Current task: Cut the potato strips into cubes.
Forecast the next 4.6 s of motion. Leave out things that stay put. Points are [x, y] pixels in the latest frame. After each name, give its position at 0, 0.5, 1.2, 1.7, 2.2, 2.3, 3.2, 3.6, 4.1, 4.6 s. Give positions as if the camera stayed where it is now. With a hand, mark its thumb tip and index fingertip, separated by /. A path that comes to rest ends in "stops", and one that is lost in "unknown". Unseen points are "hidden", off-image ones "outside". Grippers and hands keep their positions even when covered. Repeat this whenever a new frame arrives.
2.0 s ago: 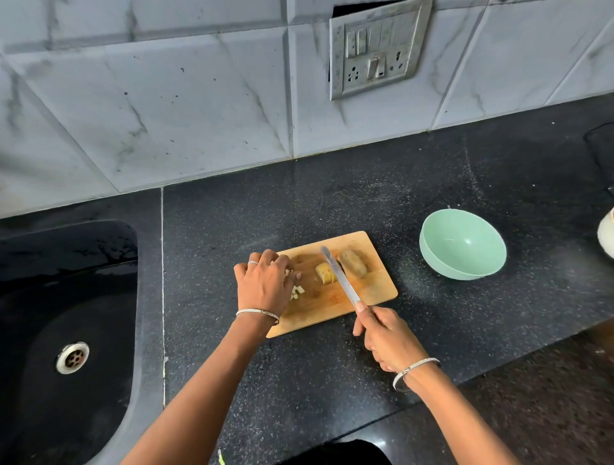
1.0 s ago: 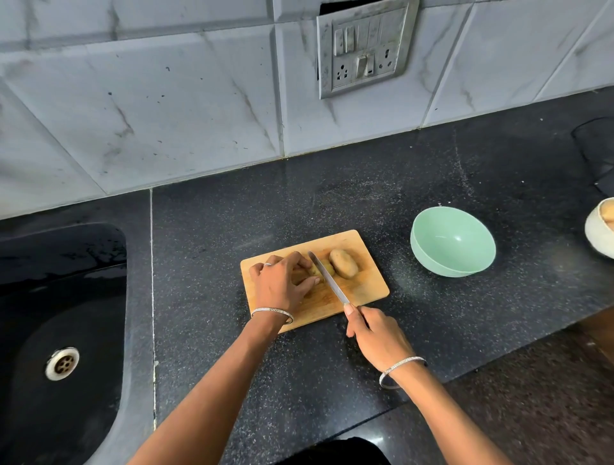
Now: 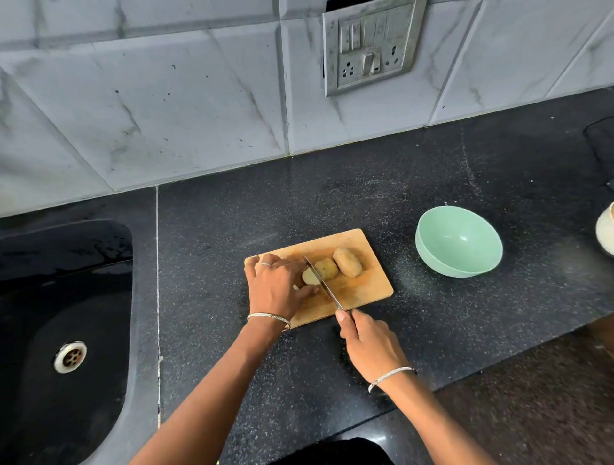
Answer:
kitchen knife: [327, 289] [325, 290] [320, 284] [337, 299] [320, 294] [320, 294] [327, 311] [329, 292] [311, 297] [330, 286]
potato slice: [311, 277] [309, 276] [309, 274] [310, 276] [309, 275] [310, 275] [308, 275] [310, 275] [294, 284] [289, 280]
left hand: [319, 284]/[307, 267] [316, 281]/[302, 272] [314, 280]/[304, 269] [315, 282]/[303, 269] [306, 282]/[301, 271] [306, 282]/[301, 274] [297, 278]/[292, 269] [291, 277]/[293, 275] [287, 267]/[291, 270] [304, 279]/[296, 269]
right hand: [341, 309]/[346, 332] [338, 310]/[344, 332] [328, 301]/[334, 320] [351, 321]/[358, 346] [332, 312]/[338, 334] [332, 312]/[337, 334] [337, 329]/[340, 348] [342, 311]/[348, 328] [322, 318]/[328, 341] [342, 308]/[345, 330]

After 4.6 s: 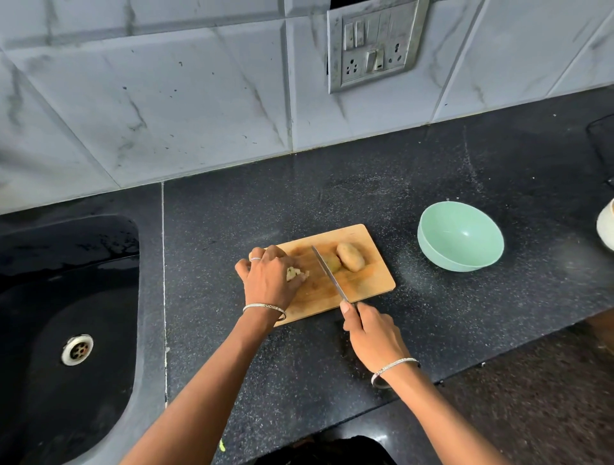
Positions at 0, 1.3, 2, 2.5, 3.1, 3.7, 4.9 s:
potato slice: hidden [316, 269] [315, 267] [316, 267] [316, 269] [316, 267] [303, 273]
left hand: [307, 272]/[299, 262] [319, 274]/[306, 260] [319, 270]/[313, 256] [318, 270]/[310, 259] [314, 272]/[306, 260] [311, 269]/[306, 262] [293, 265]/[296, 253]
right hand: [345, 300]/[348, 323] [353, 298]/[353, 321] [339, 302]/[344, 325] [339, 304]/[344, 320] [341, 303]/[347, 325] [331, 298]/[337, 312] [333, 303]/[336, 327]

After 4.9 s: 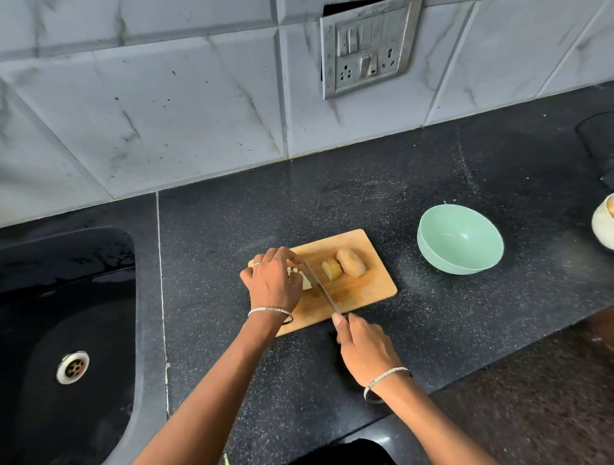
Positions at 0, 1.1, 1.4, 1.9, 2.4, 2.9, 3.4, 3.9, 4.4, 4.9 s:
kitchen knife: [324, 291] [349, 282] [348, 280] [337, 288] [332, 282] [345, 303] [332, 290] [328, 286] [347, 294] [327, 299]
potato slice: hidden [325, 271] [321, 274] [320, 274] [320, 274] [320, 273] [320, 273] [320, 273] [320, 273] [306, 281]
left hand: [294, 273]/[297, 261] [331, 274]/[317, 263] [324, 283]/[311, 263] [320, 277]/[316, 264] [319, 278]/[313, 264] [320, 279]/[313, 266] [317, 279]/[311, 266] [315, 279]/[311, 271] [315, 278]/[307, 268] [298, 267]/[296, 266]
right hand: [337, 311]/[340, 335] [362, 303]/[367, 329] [360, 303]/[361, 325] [348, 306]/[353, 330] [341, 298]/[347, 314] [365, 325]/[370, 346] [346, 308]/[351, 327] [338, 304]/[344, 319] [364, 312]/[370, 329] [338, 319]/[344, 343]

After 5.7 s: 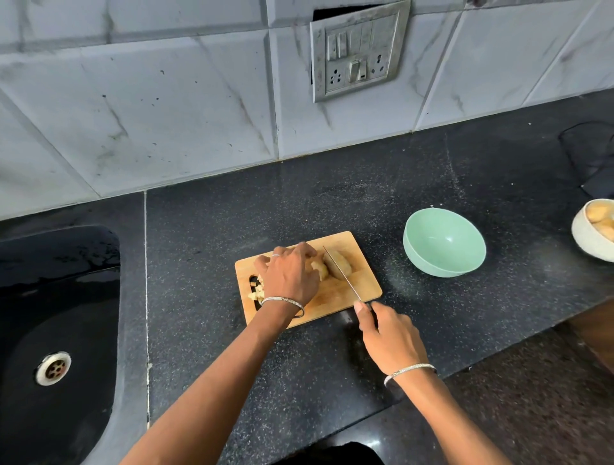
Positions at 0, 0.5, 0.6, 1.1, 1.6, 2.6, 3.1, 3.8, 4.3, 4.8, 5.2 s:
kitchen knife: [347, 280] [340, 284] [339, 284] [338, 282] [331, 291] [330, 291] [331, 289] [330, 289] [329, 287] [325, 290] [323, 284]
left hand: [313, 269]/[314, 252] [323, 271]/[314, 260] [322, 271]/[313, 261] [317, 276]/[309, 262] [307, 278]/[311, 268] [304, 271]/[308, 268] [312, 275]/[315, 269] [306, 275]/[305, 267] [309, 273]/[306, 261] [303, 275]/[301, 256] [310, 273]/[302, 265]
right hand: [359, 302]/[366, 324] [352, 305]/[358, 331] [352, 305]/[358, 331] [351, 304]/[357, 326] [345, 312]/[353, 334] [345, 315]/[348, 337] [344, 311]/[345, 330] [342, 311]/[346, 332] [340, 309]/[343, 329] [335, 313]/[337, 332] [336, 307]/[335, 327]

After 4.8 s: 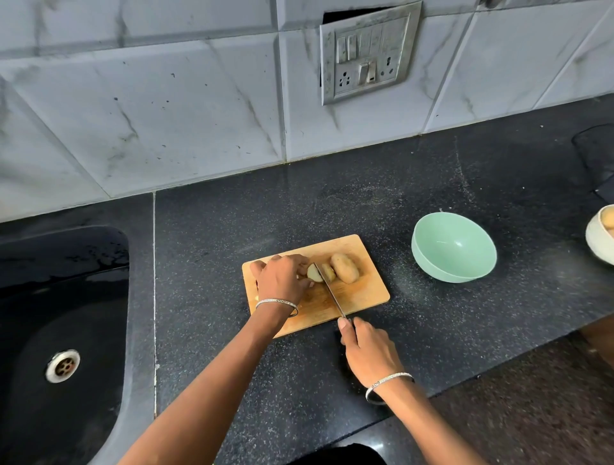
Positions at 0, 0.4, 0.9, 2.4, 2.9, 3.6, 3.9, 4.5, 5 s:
kitchen knife: [332, 293] [331, 288] [326, 289] [318, 289] [334, 287] [324, 295] stops
left hand: [310, 278]/[308, 259] [317, 276]/[309, 268] [313, 278]/[309, 269] [306, 274]/[306, 272] [302, 273]/[303, 261] [308, 273]/[303, 268] [304, 273]/[300, 274] stops
right hand: [342, 317]/[344, 336] [343, 312]/[342, 331] [337, 309]/[339, 334] [324, 308]/[330, 323] [345, 304]/[351, 325] [336, 314]/[339, 337] [336, 315]/[340, 334] [335, 313]/[338, 338] [337, 313]/[342, 333]

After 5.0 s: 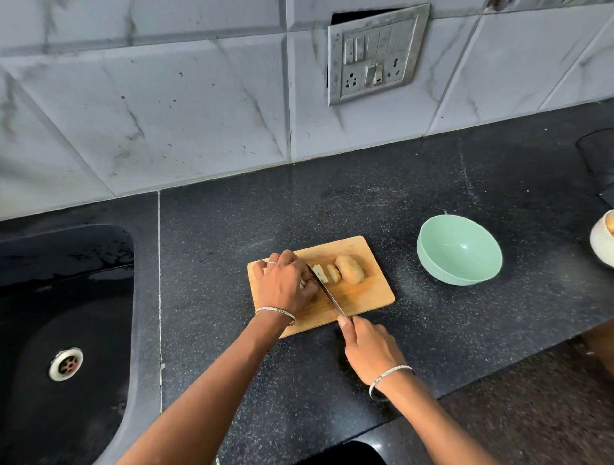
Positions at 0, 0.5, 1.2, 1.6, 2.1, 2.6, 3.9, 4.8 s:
kitchen knife: [329, 295] [330, 292] [334, 289] [359, 282] [353, 288] [343, 289] [345, 287] [348, 281]
left hand: [312, 279]/[307, 280] [315, 279]/[313, 280] [296, 260]/[297, 256] [339, 272]/[333, 262] [334, 277]/[322, 267] [331, 280]/[321, 265] [332, 281]/[321, 265] [328, 279]/[316, 266]
right hand: [344, 314]/[347, 335] [344, 312]/[347, 338] [348, 312]/[351, 334] [372, 310]/[367, 328] [366, 315]/[366, 332] [356, 312]/[357, 332] [355, 310]/[353, 331] [361, 304]/[358, 327]

